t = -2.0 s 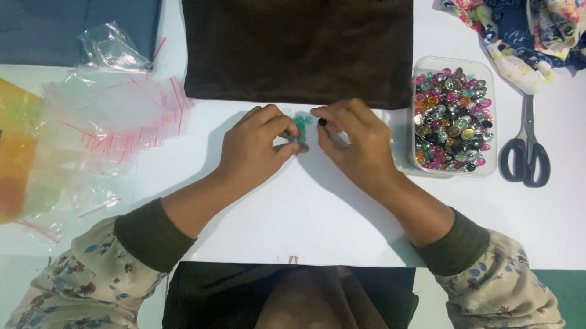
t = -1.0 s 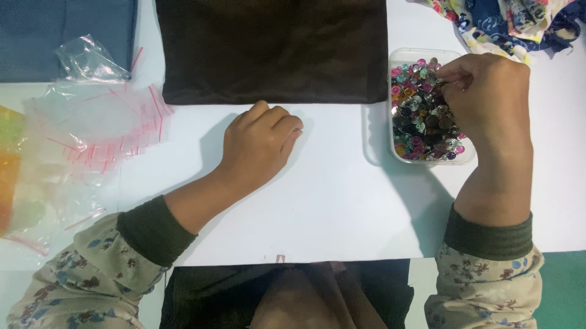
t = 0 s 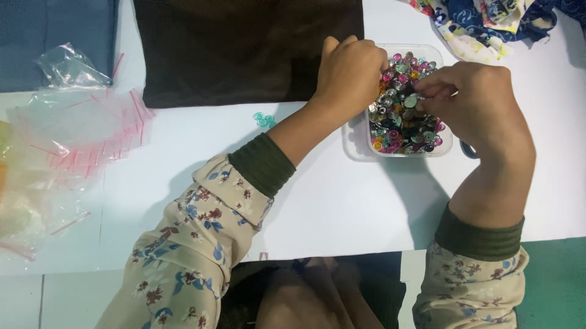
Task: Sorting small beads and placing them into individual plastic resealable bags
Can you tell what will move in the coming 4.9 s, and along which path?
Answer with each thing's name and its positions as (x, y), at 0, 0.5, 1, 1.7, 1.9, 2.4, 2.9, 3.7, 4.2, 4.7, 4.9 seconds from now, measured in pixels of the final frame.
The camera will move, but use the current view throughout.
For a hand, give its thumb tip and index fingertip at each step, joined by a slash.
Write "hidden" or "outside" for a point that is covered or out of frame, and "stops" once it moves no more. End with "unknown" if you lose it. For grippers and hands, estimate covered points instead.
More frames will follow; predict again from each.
left hand: (371, 72)/(384, 71) (372, 122)/(380, 119) (371, 133)/(378, 127) (369, 133)/(379, 123) (369, 134)/(381, 123) (368, 136)/(384, 121) (372, 134)/(384, 122) (334, 136)/(336, 123) (253, 142)/(254, 134) (251, 141)/(250, 133) (257, 143)/(254, 138)
right hand: (426, 105)/(417, 89) (395, 142)/(388, 134) (391, 142)/(394, 135) (382, 143)/(397, 134) (384, 132)/(389, 133) (384, 134)/(392, 130) (395, 141)/(391, 136) (367, 111)/(372, 105) (277, 135)/(271, 127) (275, 137)/(268, 134) (276, 135)/(267, 132)

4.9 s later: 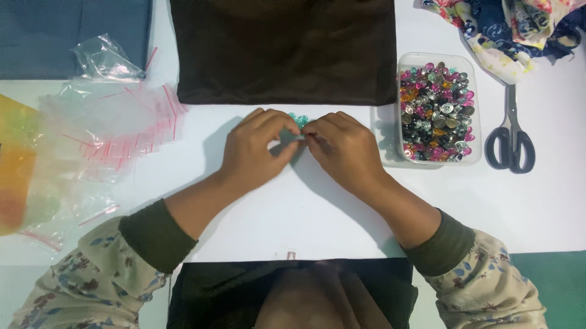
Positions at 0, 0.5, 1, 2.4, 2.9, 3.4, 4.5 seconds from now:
left hand: (294, 141)/(295, 136) (378, 128)/(387, 117) (425, 82)/(426, 75) (441, 80)/(443, 92) (401, 129)/(424, 130) (408, 126)/(421, 127) (289, 154)/(289, 142)
right hand: (313, 134)/(305, 131) (445, 77)/(434, 63) (454, 85)/(439, 75) (461, 91)/(445, 83) (469, 119)/(461, 104) (465, 112)/(462, 106) (301, 144)/(299, 144)

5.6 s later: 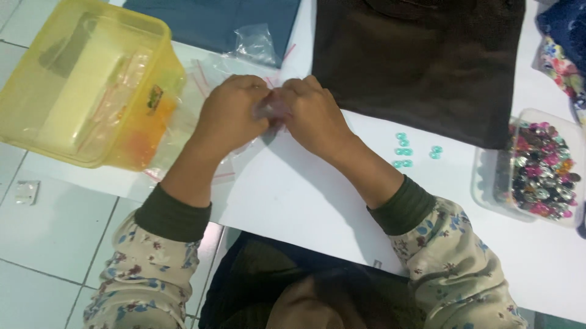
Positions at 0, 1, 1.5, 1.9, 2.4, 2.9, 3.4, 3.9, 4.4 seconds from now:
small clear resealable bag: (273, 108) (331, 110) (386, 118) (381, 129) (378, 132) (386, 135) (384, 133) (370, 139) (381, 128)
left hand: (263, 117)/(266, 102) (327, 111)/(323, 93) (386, 117)/(384, 113) (388, 136)/(365, 129) (378, 136)/(373, 127) (395, 146)/(391, 108) (394, 143)/(406, 127) (389, 150)/(395, 117) (396, 145)/(401, 97)
right hand: (285, 113)/(281, 102) (350, 95)/(347, 88) (399, 110)/(401, 94) (395, 129)/(397, 124) (387, 130)/(392, 128) (394, 134)/(396, 136) (401, 146)/(404, 140) (416, 129)/(402, 121) (407, 134)/(404, 128)

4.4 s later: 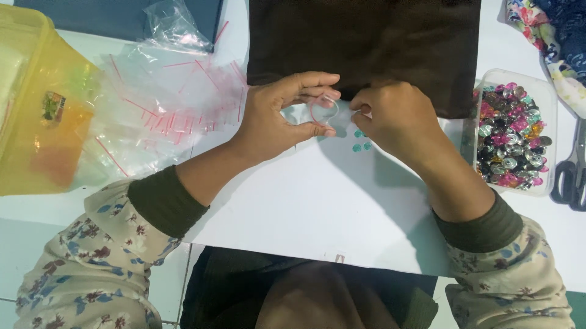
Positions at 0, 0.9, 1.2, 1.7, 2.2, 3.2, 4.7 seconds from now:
translucent teal bead: (360, 125) (360, 125) (360, 121) (352, 91) hidden hidden hidden
translucent teal bead: (386, 134) (386, 134) (386, 134) (386, 134) (386, 134) (386, 134) (347, 91)
right hand: (362, 115)/(359, 109) (367, 105)/(359, 104) (363, 125)/(360, 122) (358, 91)/(348, 81) (366, 95)/(362, 86) (376, 114)/(374, 110) (339, 96)/(347, 85)

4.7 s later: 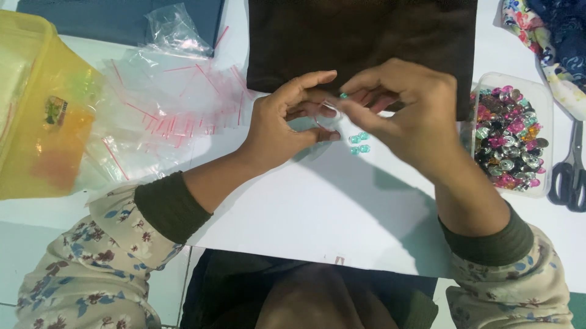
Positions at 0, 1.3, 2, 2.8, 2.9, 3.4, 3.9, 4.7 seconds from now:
small clear resealable bag: (323, 121) (321, 122) (299, 90) (317, 116) (318, 117) (318, 120) (325, 125) (322, 129)
translucent teal bead: (354, 139) (354, 139) (354, 139) (354, 139) (354, 139) (353, 139) (345, 110) hidden
translucent teal bead: (363, 136) (358, 96) hidden hidden hidden hidden hidden hidden
left hand: (338, 138)/(331, 73) (340, 140)/(331, 77) (320, 101)/(296, 44) (337, 130)/(322, 68) (338, 132)/(327, 72) (335, 132)/(326, 72) (340, 141)/(330, 74) (340, 140)/(333, 75)
right hand: (336, 100)/(344, 89) (359, 103)/(361, 92) (333, 117)/(328, 108) (334, 97)/(327, 83) (325, 101)/(321, 86) (352, 140)/(358, 140) (353, 114)/(346, 112) (367, 148)/(360, 139)

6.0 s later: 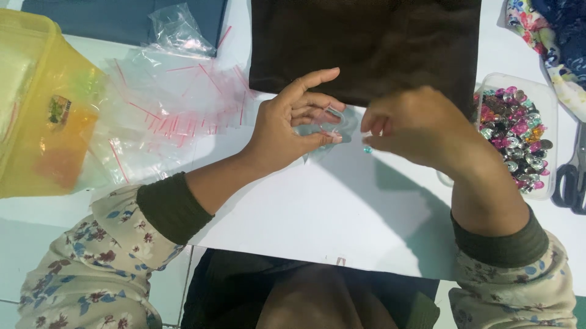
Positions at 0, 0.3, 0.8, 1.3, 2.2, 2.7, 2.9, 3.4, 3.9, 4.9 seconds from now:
small clear resealable bag: (324, 126) (324, 126) (324, 126) (323, 120) (323, 118) (310, 115) (301, 114) (167, 129) outside hidden
translucent teal bead: (367, 149) (368, 147) (356, 86) hidden hidden hidden hidden hidden hidden hidden
left hand: (343, 140)/(334, 74) (341, 139)/(334, 73) (341, 141)/(334, 71) (337, 128)/(330, 70) (320, 96)/(330, 93) (312, 86)/(320, 83) (299, 82)/(304, 79) (106, 95)/(128, 100) outside (17, 68)/(16, 74)
right hand: (368, 140)/(368, 136) (371, 155)/(368, 152) (356, 92)/(358, 81) (313, 132)/(324, 111) (336, 97)/(344, 76) (324, 85)/(327, 84) (306, 87)/(313, 89) (187, 102)/(197, 98) outside (34, 61)/(41, 67)

